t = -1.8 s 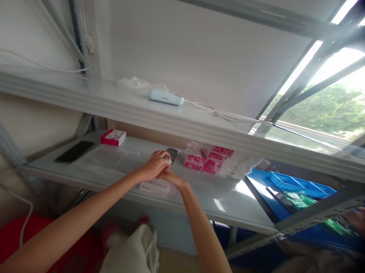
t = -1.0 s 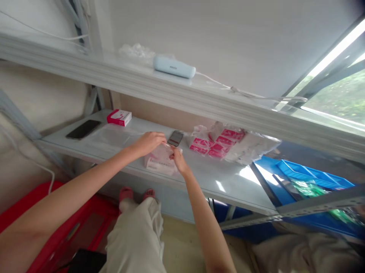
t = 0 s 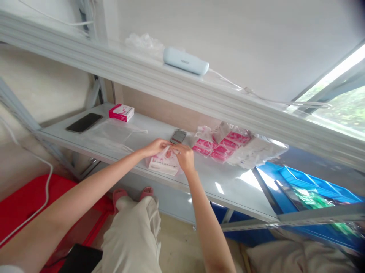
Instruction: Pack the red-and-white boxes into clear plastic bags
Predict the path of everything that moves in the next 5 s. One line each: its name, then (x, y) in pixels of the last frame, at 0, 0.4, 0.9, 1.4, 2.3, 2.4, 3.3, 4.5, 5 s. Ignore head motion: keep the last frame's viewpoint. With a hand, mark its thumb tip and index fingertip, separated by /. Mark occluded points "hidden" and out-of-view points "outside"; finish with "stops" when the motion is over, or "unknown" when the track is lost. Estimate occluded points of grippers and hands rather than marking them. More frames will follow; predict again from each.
red-and-white box in clear plastic bag: (164, 162) (164, 160) (160, 159) (156, 160) (206, 141) (208, 142) (209, 144) (205, 145) (205, 145)
clear plastic bag: (114, 133) (114, 133) (114, 133) (114, 133) (114, 133) (114, 133) (114, 133) (114, 133) (113, 157)
left hand: (171, 150)/(173, 149) (162, 142)/(165, 143) (154, 144)/(158, 146) (151, 177)/(147, 176) (201, 142)/(197, 138) unknown
right hand: (175, 150)/(169, 149) (175, 151)/(175, 154) (153, 179)/(152, 177) (174, 158)/(171, 158) (221, 147)/(221, 144) (226, 142)/(226, 140) (212, 149)/(221, 144) (211, 157)/(208, 155) (184, 164)/(189, 157)

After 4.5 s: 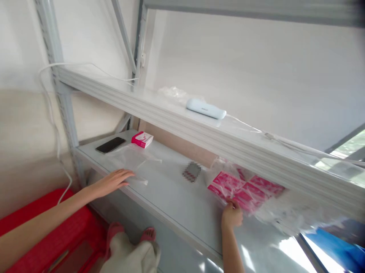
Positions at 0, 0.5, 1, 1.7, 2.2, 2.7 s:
clear plastic bag: (130, 162) (128, 182) (145, 190) (157, 201) (157, 199) (161, 197)
left hand: (131, 182)/(137, 176) (131, 191)/(138, 196) (120, 192)/(128, 183) (150, 225)/(164, 213) (155, 222)/(164, 214) (144, 224)/(147, 210)
right hand: (231, 205)/(228, 201) (199, 209)/(204, 199) (179, 204)/(177, 201) (170, 216)/(176, 194) (174, 210)/(173, 202) (179, 198)/(180, 201)

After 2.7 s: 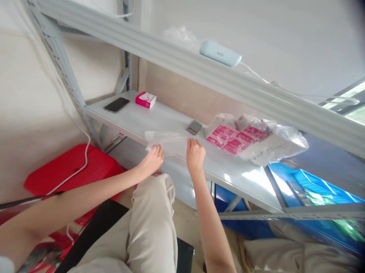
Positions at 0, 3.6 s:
clear plastic bag: (170, 145) (183, 147)
right hand: (188, 140)/(188, 144) (196, 159)/(188, 145)

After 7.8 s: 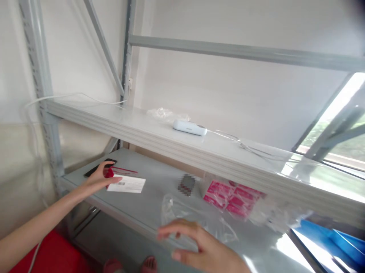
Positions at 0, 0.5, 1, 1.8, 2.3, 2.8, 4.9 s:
red-and-white box: (124, 180) outside (209, 238) (188, 210) (185, 206) hidden (197, 230)
clear plastic bag: (194, 220) (194, 220) (194, 220) (182, 214) (184, 210) (183, 203) (185, 216)
left hand: (120, 176)/(114, 162) outside/(167, 211) (195, 229)/(197, 203) (174, 216)/(180, 216) (178, 225)/(184, 227) (169, 192)/(181, 194) (213, 202)/(219, 204)
right hand: (172, 264)/(157, 231) outside/(190, 240) (219, 244)/(205, 222) (192, 219)/(189, 199) (190, 217)/(190, 196) unknown

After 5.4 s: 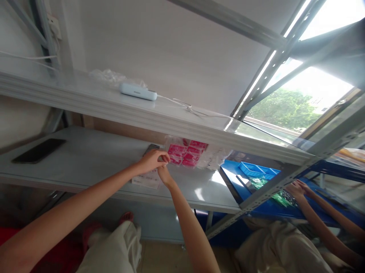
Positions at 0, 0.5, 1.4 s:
left hand: (166, 163)/(170, 161) (153, 158)/(153, 158) unknown

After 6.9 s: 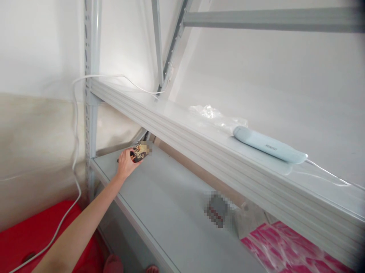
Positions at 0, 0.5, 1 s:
black smartphone: (137, 152) (139, 156) (143, 163)
left hand: (140, 160)/(134, 151) (142, 163)/(138, 152) (142, 169)/(142, 157)

